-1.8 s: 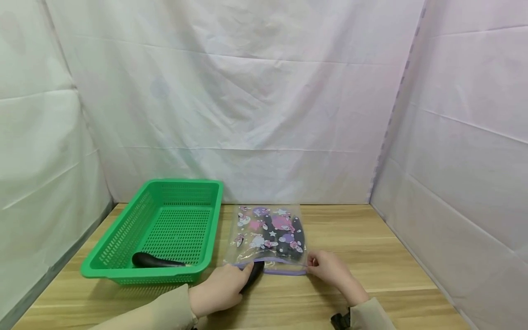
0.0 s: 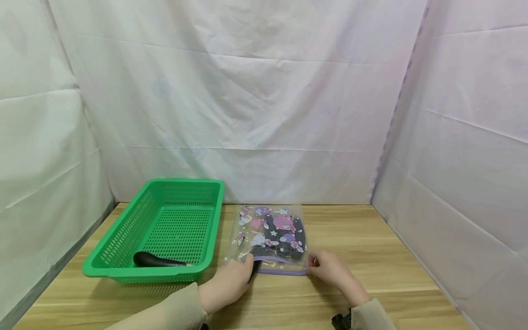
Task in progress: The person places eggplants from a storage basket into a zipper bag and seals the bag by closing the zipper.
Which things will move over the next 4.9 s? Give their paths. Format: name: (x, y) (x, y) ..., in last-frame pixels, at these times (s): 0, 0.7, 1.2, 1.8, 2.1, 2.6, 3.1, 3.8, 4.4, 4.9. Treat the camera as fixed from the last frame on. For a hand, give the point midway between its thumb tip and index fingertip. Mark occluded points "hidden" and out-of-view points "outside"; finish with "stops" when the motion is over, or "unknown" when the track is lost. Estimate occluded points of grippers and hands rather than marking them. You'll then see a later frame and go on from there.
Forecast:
dark purple eggplant: (255, 266) (255, 264) (253, 263) (256, 257) (256, 253) (257, 250) (258, 246) (259, 244) (260, 241) (262, 239)
left hand: (247, 278) (246, 281) (240, 290) (244, 286) (246, 280) (249, 271) (251, 268) (254, 265) (256, 257) (258, 257)

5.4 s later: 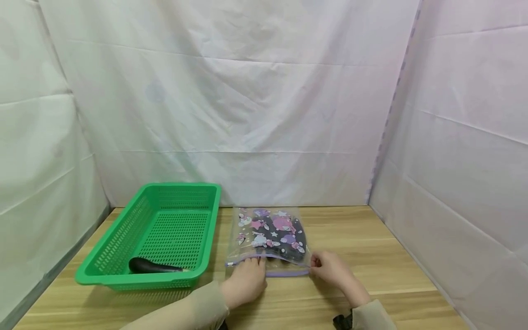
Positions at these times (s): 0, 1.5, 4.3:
dark purple eggplant with green stem: (153, 268) (153, 268) (158, 253)
left hand: (265, 270) (200, 246) (143, 259)

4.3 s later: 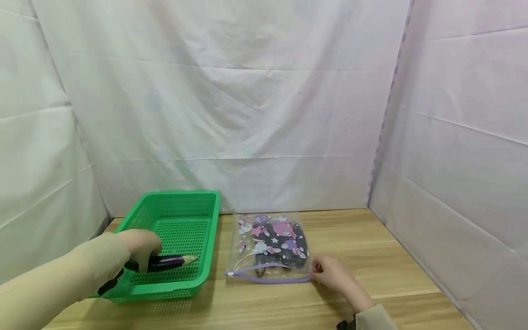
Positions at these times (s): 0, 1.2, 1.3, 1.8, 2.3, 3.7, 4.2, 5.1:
dark purple eggplant with green stem: (158, 263) (175, 240) (176, 240) (177, 228) (176, 221) (182, 215) (192, 217) (203, 227)
left hand: (144, 270) (170, 246) (170, 245) (172, 236) (170, 227) (173, 222) (185, 223) (195, 234)

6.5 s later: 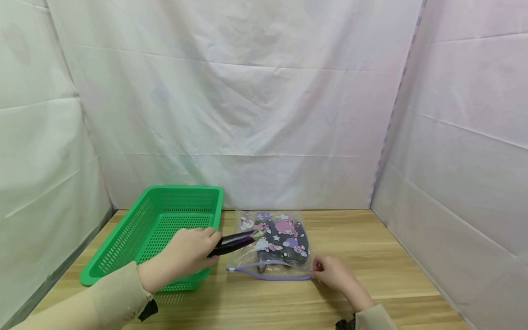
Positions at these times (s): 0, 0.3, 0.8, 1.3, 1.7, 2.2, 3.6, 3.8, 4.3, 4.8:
dark purple eggplant with green stem: (223, 246) (230, 255) (241, 272) (248, 286) (248, 291) (243, 286) (248, 268) (250, 265) (251, 262) (251, 261)
left hand: (214, 252) (220, 263) (230, 280) (236, 295) (236, 300) (231, 302) (241, 288) (245, 285) (249, 281) (254, 275)

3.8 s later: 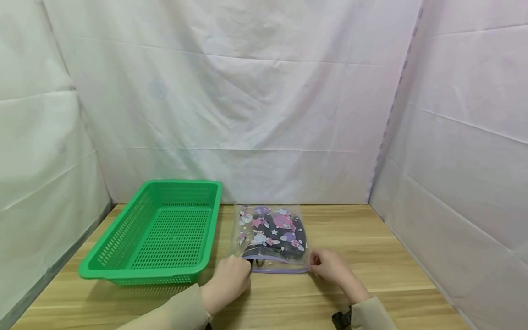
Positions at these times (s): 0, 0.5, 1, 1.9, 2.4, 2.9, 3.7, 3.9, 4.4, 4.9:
dark purple eggplant with green stem: (247, 259) (248, 256) (248, 255) (249, 255) (249, 256) (249, 252) (248, 245) (248, 244) (249, 239) (248, 234)
left hand: (242, 279) (246, 274) (250, 269) (248, 278) (245, 277) (243, 275) (251, 270) (251, 264) (250, 258) (251, 258)

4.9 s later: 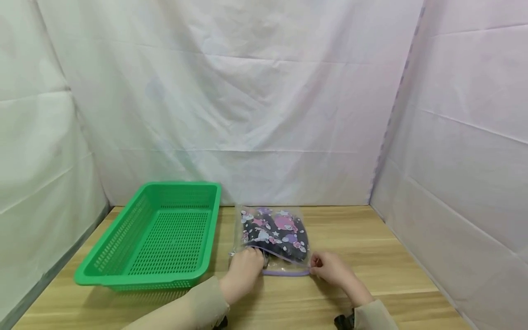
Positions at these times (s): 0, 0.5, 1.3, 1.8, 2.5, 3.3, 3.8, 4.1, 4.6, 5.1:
left hand: (252, 260) (252, 259) (251, 261) (250, 260) (239, 260) (234, 261) stops
right hand: (312, 273) (313, 272) (314, 273) (314, 273) (314, 270) (272, 259) (255, 262) (250, 263) (249, 267) (249, 270)

